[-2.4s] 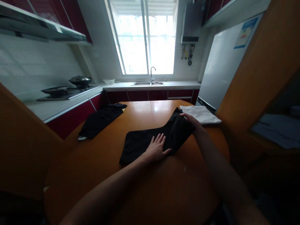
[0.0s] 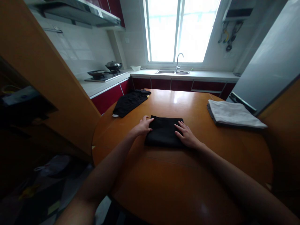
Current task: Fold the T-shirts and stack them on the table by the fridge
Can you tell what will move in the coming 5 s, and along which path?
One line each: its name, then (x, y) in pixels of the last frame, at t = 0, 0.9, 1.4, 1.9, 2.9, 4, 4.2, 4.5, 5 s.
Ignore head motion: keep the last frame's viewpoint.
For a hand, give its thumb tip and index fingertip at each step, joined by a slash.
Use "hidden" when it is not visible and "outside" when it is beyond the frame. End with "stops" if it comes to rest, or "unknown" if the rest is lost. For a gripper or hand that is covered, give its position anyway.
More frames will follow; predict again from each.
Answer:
left hand: (153, 129)/(155, 120) (161, 127)/(161, 120) (161, 127)/(160, 120) unknown
right hand: (175, 132)/(174, 125) (162, 153)/(161, 138) (173, 124)/(175, 118) (166, 134)/(166, 124) (180, 122)/(181, 115) (159, 141)/(157, 133) (171, 128)/(170, 125) (183, 127)/(185, 130) (180, 126)/(183, 127)

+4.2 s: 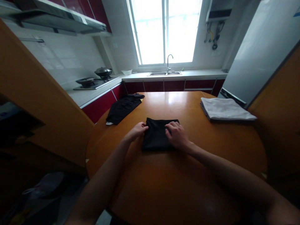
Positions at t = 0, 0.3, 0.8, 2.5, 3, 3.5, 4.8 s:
plain black T-shirt: (162, 134) (163, 134) (162, 133) (222, 108) (222, 110) (216, 111) (224, 109)
left hand: (150, 128)/(148, 128) (150, 128)/(147, 120) (151, 127)/(150, 120) unknown
right hand: (167, 130)/(166, 127) (179, 128)/(182, 130) (176, 127)/(179, 127) (237, 98)/(238, 97) (234, 100)/(235, 100) (222, 102)/(225, 100) (172, 115)/(172, 109)

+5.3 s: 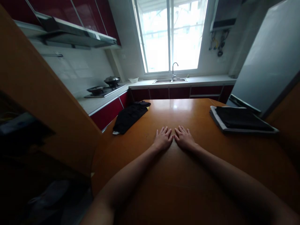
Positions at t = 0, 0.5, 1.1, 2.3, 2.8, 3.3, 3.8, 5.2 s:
black T-shirt with LIFE print: (130, 116) (130, 116) (132, 116) (142, 115) (139, 114) (135, 112) (169, 111) (178, 141)
crumpled white T-shirt: (116, 133) (116, 133) hidden (156, 130) (155, 129) (142, 121) (138, 116) (138, 116)
left hand: (174, 136)/(172, 130) (165, 131)/(166, 129) (118, 128)/(119, 128) (155, 130)/(156, 125) (155, 130)/(157, 126) (155, 131)/(156, 122) (154, 131)/(156, 126) (160, 130)/(162, 128)
right hand: (174, 135)/(176, 129) (175, 136)/(176, 130) (175, 136)/(176, 131) (175, 136)/(176, 131) (154, 120)/(153, 122) (144, 113)/(147, 117) (189, 97)/(186, 104) (174, 153)/(173, 146)

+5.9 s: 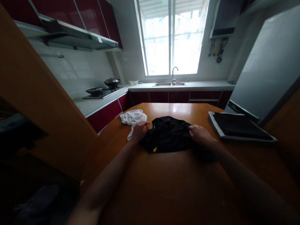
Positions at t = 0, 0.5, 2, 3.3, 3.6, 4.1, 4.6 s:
black T-shirt with LIFE print: (171, 134) (174, 135) (167, 140) (169, 146) (168, 147) (169, 139) (170, 134)
left hand: (149, 125)/(151, 125) (137, 129)/(138, 128) (154, 138)/(152, 139) (153, 134)/(153, 132) (159, 122)/(158, 118) (160, 118)/(160, 115) (156, 143)/(157, 140)
right hand: (190, 132)/(189, 132) (181, 145)/(186, 143) (179, 134)/(179, 134) (185, 123)/(189, 122) (184, 121)/(188, 118) (184, 116)/(183, 114) (187, 143)/(184, 143)

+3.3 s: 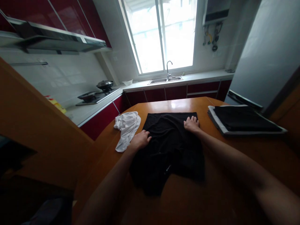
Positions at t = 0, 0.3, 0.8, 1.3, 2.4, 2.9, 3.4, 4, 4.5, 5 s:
black T-shirt with LIFE print: (169, 147) (168, 147) (169, 140) (168, 135) (168, 144) (170, 150) (170, 151) (172, 160) (172, 159) (172, 158)
left hand: (151, 136)/(150, 134) (156, 123)/(155, 118) (157, 119)/(157, 115) (153, 148)/(155, 143) (159, 191)/(166, 188) (143, 195)/(149, 195) (148, 213)/(157, 199) (141, 167)/(147, 161) (128, 170)/(122, 157) (157, 138)/(154, 130)
right hand: (185, 121)/(189, 119) (183, 118)/(187, 115) (183, 113)/(181, 111) (188, 145)/(185, 144) (203, 154)/(201, 146) (237, 151)/(239, 154) (212, 204)/(205, 197) (213, 168)/(206, 168) (226, 169)/(232, 154) (187, 137)/(187, 129)

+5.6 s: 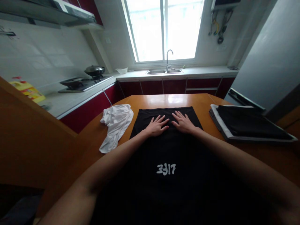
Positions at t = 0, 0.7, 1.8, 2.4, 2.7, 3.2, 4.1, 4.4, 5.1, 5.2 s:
left hand: (168, 126)/(168, 118) (156, 114)/(153, 109) (171, 123)/(170, 115) (153, 111)/(150, 107) (163, 124)/(163, 115) (159, 210)/(167, 181) (91, 176)/(92, 165) (94, 181)/(93, 180) (92, 182)/(92, 175) (91, 183)/(92, 176)
right hand: (172, 122)/(173, 115) (174, 114)/(175, 108) (171, 116)/(172, 111) (181, 109)/(186, 104) (173, 122)/(173, 113) (182, 206)/(173, 175) (200, 180)/(196, 158) (161, 201)/(156, 177) (158, 207)/(153, 181) (156, 210)/(153, 183)

